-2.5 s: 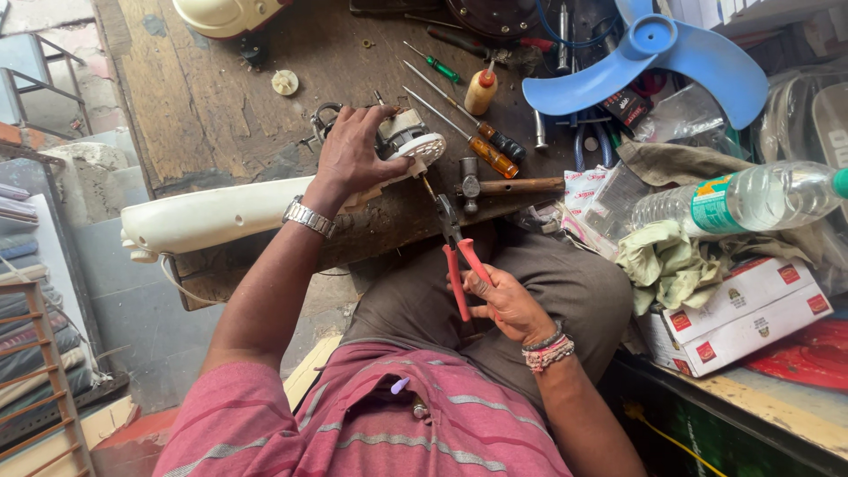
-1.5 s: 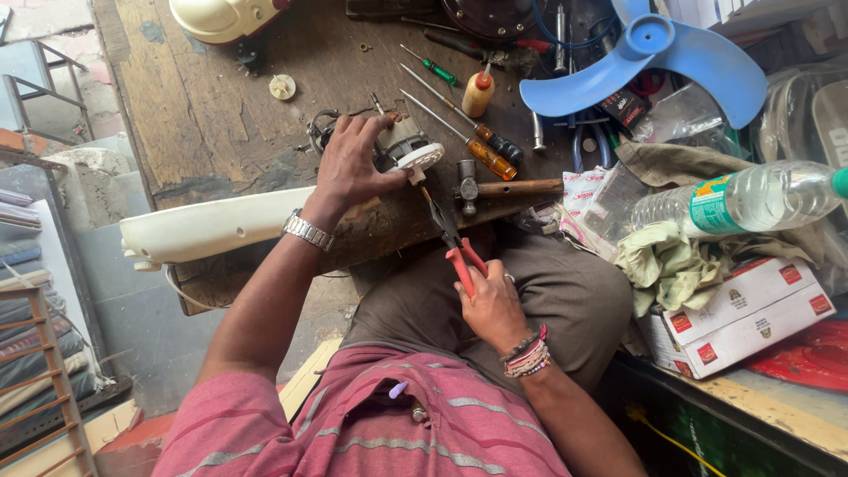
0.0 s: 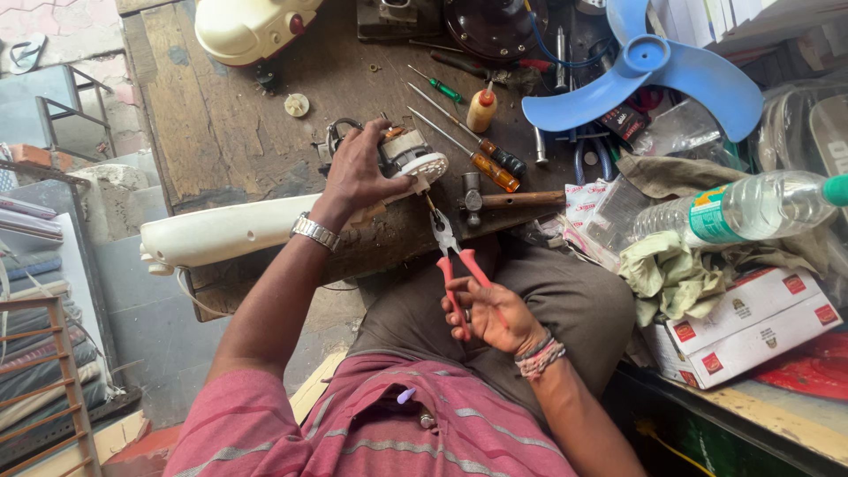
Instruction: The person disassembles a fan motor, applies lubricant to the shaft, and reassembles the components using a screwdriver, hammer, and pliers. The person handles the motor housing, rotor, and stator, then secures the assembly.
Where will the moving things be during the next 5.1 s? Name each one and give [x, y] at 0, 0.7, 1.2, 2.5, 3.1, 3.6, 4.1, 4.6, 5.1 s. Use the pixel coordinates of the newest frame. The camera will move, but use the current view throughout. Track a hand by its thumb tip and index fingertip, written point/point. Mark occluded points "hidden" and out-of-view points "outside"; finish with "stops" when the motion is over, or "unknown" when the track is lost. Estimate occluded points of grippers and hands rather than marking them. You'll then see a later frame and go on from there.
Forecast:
red-handled pliers: [453, 258] [460, 254] [459, 254] [524, 133] stops
wooden-handled hammer: [505, 201] [505, 201] [505, 201] [505, 201] [505, 201] [497, 200] [487, 267] [485, 233] [484, 235]
left hand: [406, 183]/[384, 124] [408, 185]/[388, 129] [411, 188]/[386, 127] [405, 181]/[385, 127] [410, 192]/[390, 130] [407, 188]/[390, 132] [408, 189]/[397, 137] [410, 190]/[400, 140] [408, 192]/[401, 144]
right hand: [478, 283]/[454, 286] [466, 298]/[469, 283] [465, 294]/[473, 283] [518, 176]/[532, 159] [435, 215]/[445, 205] [495, 198]/[495, 196] [487, 275]/[480, 270] [482, 248]/[476, 246] [483, 259]/[476, 257]

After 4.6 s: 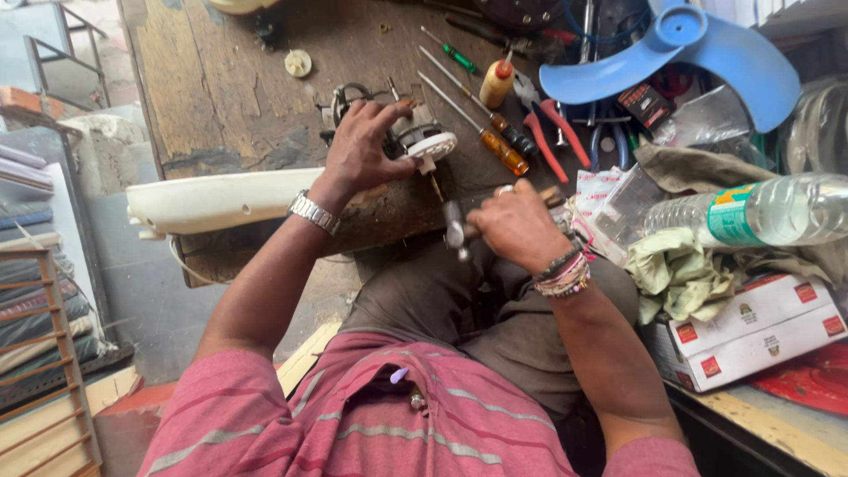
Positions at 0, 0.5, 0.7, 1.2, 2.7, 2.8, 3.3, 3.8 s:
wooden-handled hammer: [490, 217] [489, 219] [490, 237] [490, 215] [490, 215] [487, 230] [515, 196] [526, 200]
fan motor on white plastic stand: [415, 135] [417, 140] [417, 141] [414, 138] [414, 139] [418, 140] [418, 142] [428, 178]
left hand: [414, 167]/[408, 112] [412, 169]/[408, 116] [411, 167]/[409, 111] [412, 167]/[407, 111] [414, 167]/[406, 115] [412, 168]/[406, 115] [412, 173]/[406, 120] [432, 219]/[412, 144]
right hand: [485, 233]/[479, 231] [485, 244]/[478, 242] [484, 241]/[477, 239] [485, 224]/[481, 224] [482, 234]/[479, 222] [479, 244]/[476, 229] [500, 208]/[508, 195] [458, 206]/[472, 169]

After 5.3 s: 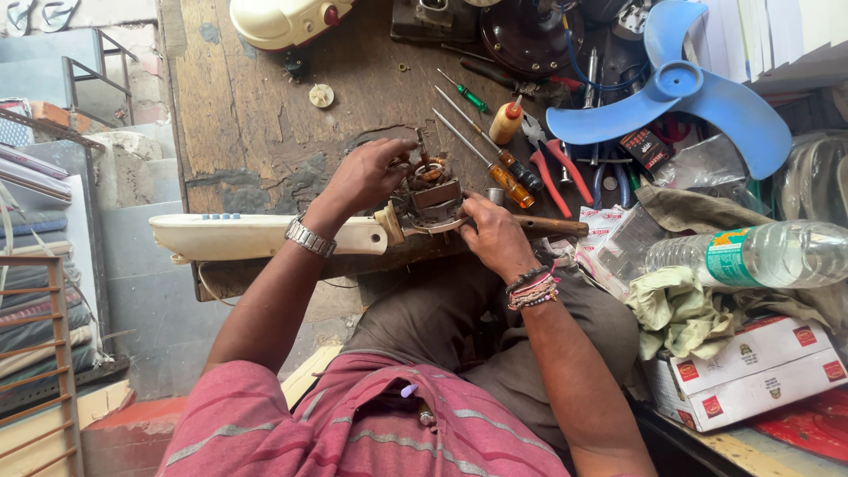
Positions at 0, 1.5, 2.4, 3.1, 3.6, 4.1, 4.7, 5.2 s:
dark metal motor end cover: [375, 144] [375, 144] [375, 144] [375, 144] [375, 144] [365, 160] [386, 144] [375, 154]
left hand: [405, 169]/[413, 144] [438, 196]/[390, 114] [432, 192]/[405, 141] [431, 182]/[406, 135] [428, 188]/[409, 157] [375, 178]/[336, 162] [400, 155]/[383, 122] [416, 206]/[385, 174]

